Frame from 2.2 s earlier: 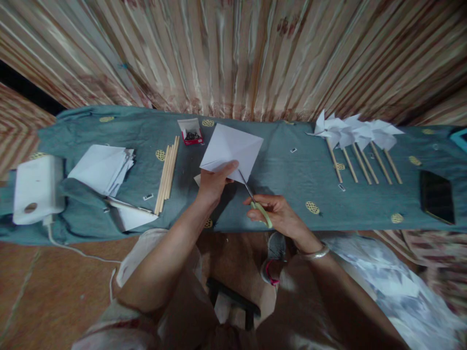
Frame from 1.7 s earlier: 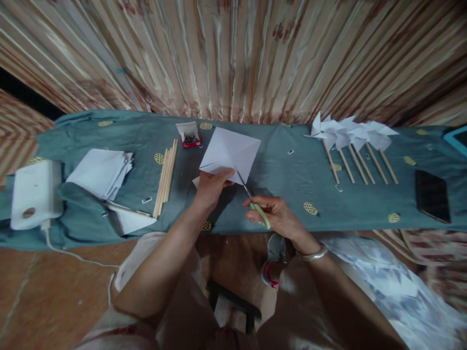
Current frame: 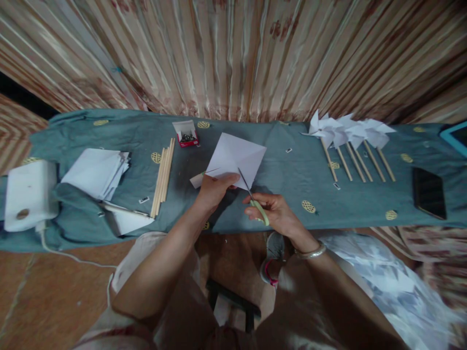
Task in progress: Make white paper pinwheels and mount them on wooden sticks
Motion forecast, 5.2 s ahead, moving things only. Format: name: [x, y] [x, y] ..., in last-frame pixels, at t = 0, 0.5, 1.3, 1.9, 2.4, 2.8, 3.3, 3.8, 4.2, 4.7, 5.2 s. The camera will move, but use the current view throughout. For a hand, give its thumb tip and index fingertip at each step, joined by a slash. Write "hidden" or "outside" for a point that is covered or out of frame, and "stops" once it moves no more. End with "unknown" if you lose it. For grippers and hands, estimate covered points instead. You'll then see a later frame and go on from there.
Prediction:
white paper square with diagonal slits: [236, 160] [236, 160] [236, 160] [235, 160] [230, 157] [234, 161] [258, 191] [267, 183] [280, 171] [259, 169] [224, 151]
green-handled scissors: [252, 197] [252, 198] [252, 198] [251, 199] [252, 204] [294, 186] [287, 169] [302, 164] [318, 159] [293, 162] [264, 185]
left hand: [242, 176]/[235, 175] [242, 177]/[236, 175] [242, 176]/[235, 175] [240, 172]/[234, 171] [235, 165]/[227, 157] [238, 169]/[232, 161] [257, 197]/[255, 190] [257, 195]/[253, 196] [257, 190]/[254, 195] [260, 181]/[254, 180] [221, 152]/[220, 152]
right hand: [243, 212]/[244, 206] [243, 213]/[244, 207] [243, 213]/[245, 206] [242, 215]/[243, 208] [245, 222]/[245, 215] [297, 195]/[278, 192] [270, 178]/[273, 173] [282, 168]/[288, 165] [297, 160]/[304, 160] [275, 161]/[281, 162] [259, 191]/[248, 190]

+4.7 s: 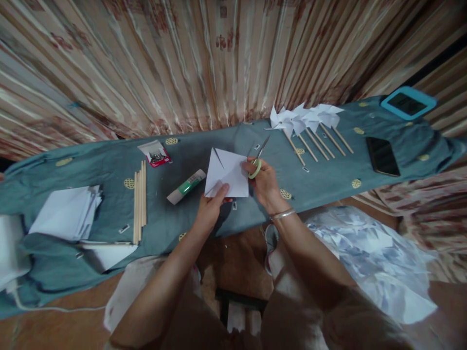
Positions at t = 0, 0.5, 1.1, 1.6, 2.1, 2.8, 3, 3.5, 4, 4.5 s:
white paper square with diagonal slits: [228, 173] [192, 165] [193, 165] [193, 166] [194, 165] [196, 168] [197, 168] [200, 168] stops
green-handled scissors: [257, 159] [232, 188] [227, 203] stops
left hand: [230, 184]/[228, 184] [188, 167]/[189, 166] [191, 167]/[189, 167] [190, 168]/[188, 168] [190, 169]/[188, 169] [194, 169]/[192, 172] [194, 170]/[192, 171] [197, 171]/[195, 172] stops
right hand: [240, 163]/[248, 162] [226, 195]/[222, 195] [222, 214]/[222, 214] [222, 215]/[223, 214] [222, 216]/[223, 214] [221, 216]/[222, 212] stops

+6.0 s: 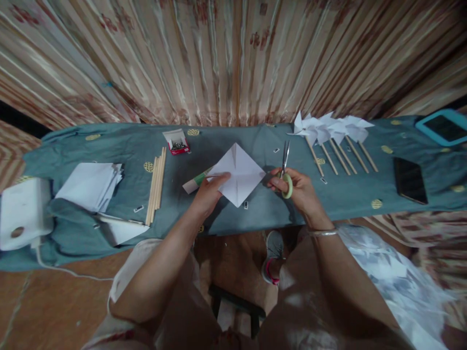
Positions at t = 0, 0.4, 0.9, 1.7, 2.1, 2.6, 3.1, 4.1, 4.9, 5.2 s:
white paper square with diagonal slits: [236, 174] [246, 185] [246, 177] [239, 172] [236, 172] [226, 163] [218, 161] stops
green-handled scissors: [284, 174] [278, 174] [279, 172] [268, 174] [263, 178] [256, 188] [245, 204] stops
left hand: [232, 174]/[230, 171] [242, 184]/[241, 184] [229, 167]/[240, 170] [247, 183]/[241, 177] [241, 180]/[234, 178] [232, 173]/[226, 173] [226, 169]/[218, 168] stops
right hand: [269, 180]/[271, 176] [263, 185]/[266, 179] [262, 181]/[268, 175] [253, 180]/[259, 175] [247, 184]/[253, 178] [243, 193]/[245, 191] [235, 217]/[238, 215] [236, 216]/[238, 215] [235, 218]/[239, 214] [236, 218]/[240, 213]

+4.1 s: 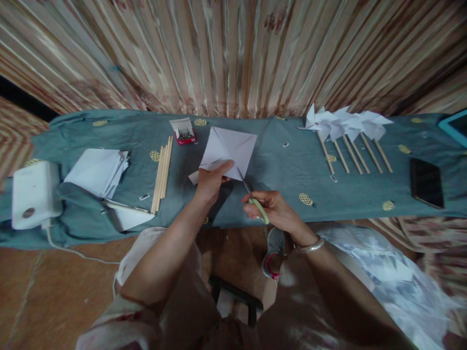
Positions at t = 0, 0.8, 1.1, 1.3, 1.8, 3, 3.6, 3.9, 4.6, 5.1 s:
white paper square with diagonal slits: [228, 153] [227, 152] [228, 151] [227, 153] [234, 157] [236, 159] [236, 159] [236, 159] [245, 166] [254, 175]
green-handled scissors: [252, 197] [252, 196] [254, 195] [254, 195] [255, 194] [255, 192] [255, 193] [255, 194] [303, 182] [309, 179]
left hand: [235, 163]/[228, 161] [234, 162]/[226, 160] [235, 163]/[227, 161] [237, 165]/[228, 162] [242, 168]/[233, 165] [244, 172]/[235, 169] [242, 172]/[235, 171] [242, 172]/[235, 169] [250, 179]/[243, 174] [257, 187]/[251, 186]
right hand: [243, 209]/[243, 209] [241, 211]/[245, 207] [242, 211]/[246, 206] [242, 212]/[246, 205] [243, 210]/[247, 205] [244, 206]/[249, 206] [244, 207]/[248, 207] [243, 208]/[248, 204] [296, 192]/[300, 182] [304, 188]/[308, 180]

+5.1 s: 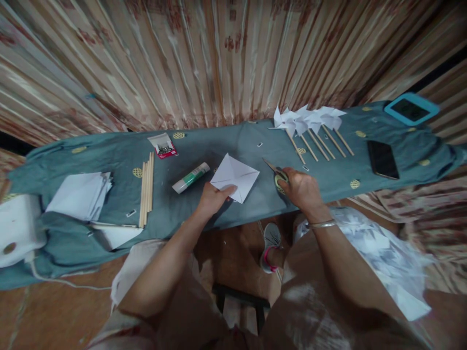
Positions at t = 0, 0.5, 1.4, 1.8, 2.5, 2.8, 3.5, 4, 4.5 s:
white paper square with diagonal slits: [234, 177] [238, 187] stops
green and white glue stick: [192, 176] [192, 176] [192, 176] [192, 176] [192, 176] [194, 176] [228, 172] [253, 158] [257, 170]
white glue stick cap: [178, 187] [178, 187] [178, 187] [178, 187] [178, 187] [181, 186] [214, 191] [197, 181] [203, 176]
left hand: [237, 187]/[232, 187] [223, 182]/[222, 171] [241, 201]/[240, 183] [237, 205]/[232, 185] [218, 204]/[216, 188] [189, 187]/[183, 172] [222, 181]/[225, 188] [208, 183]/[204, 180] [206, 177]/[209, 169]
right hand: [281, 181]/[283, 173] [279, 172]/[278, 166] [241, 175]/[236, 163] [251, 179]/[251, 165] [265, 178]/[261, 164] [247, 178]/[244, 164] [222, 175]/[217, 177] [253, 151]/[247, 160] [255, 159]/[248, 169]

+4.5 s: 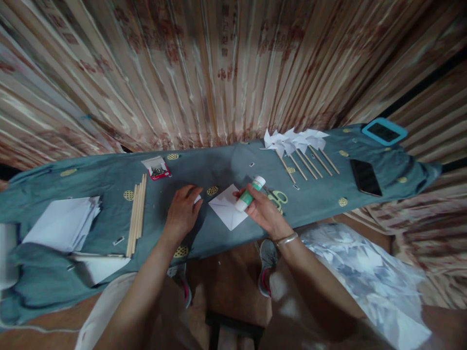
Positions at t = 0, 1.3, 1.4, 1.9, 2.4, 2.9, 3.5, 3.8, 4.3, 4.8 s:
green and white glue stick: [250, 193] [261, 184] [259, 185] [251, 191] [248, 193] [245, 194] [244, 194] [242, 194] [240, 195] [240, 197]
left hand: [200, 199]/[203, 190] [231, 227]/[233, 213] [240, 233]/[239, 213] [241, 236]/[239, 213] [244, 243]/[239, 213] stops
right hand: [247, 185]/[242, 193] [253, 186]/[257, 192] [250, 187]/[255, 195] [236, 201]/[241, 200] [235, 201]/[241, 200] [231, 203]/[242, 201] [231, 204]/[240, 202] [229, 204]/[238, 202] stops

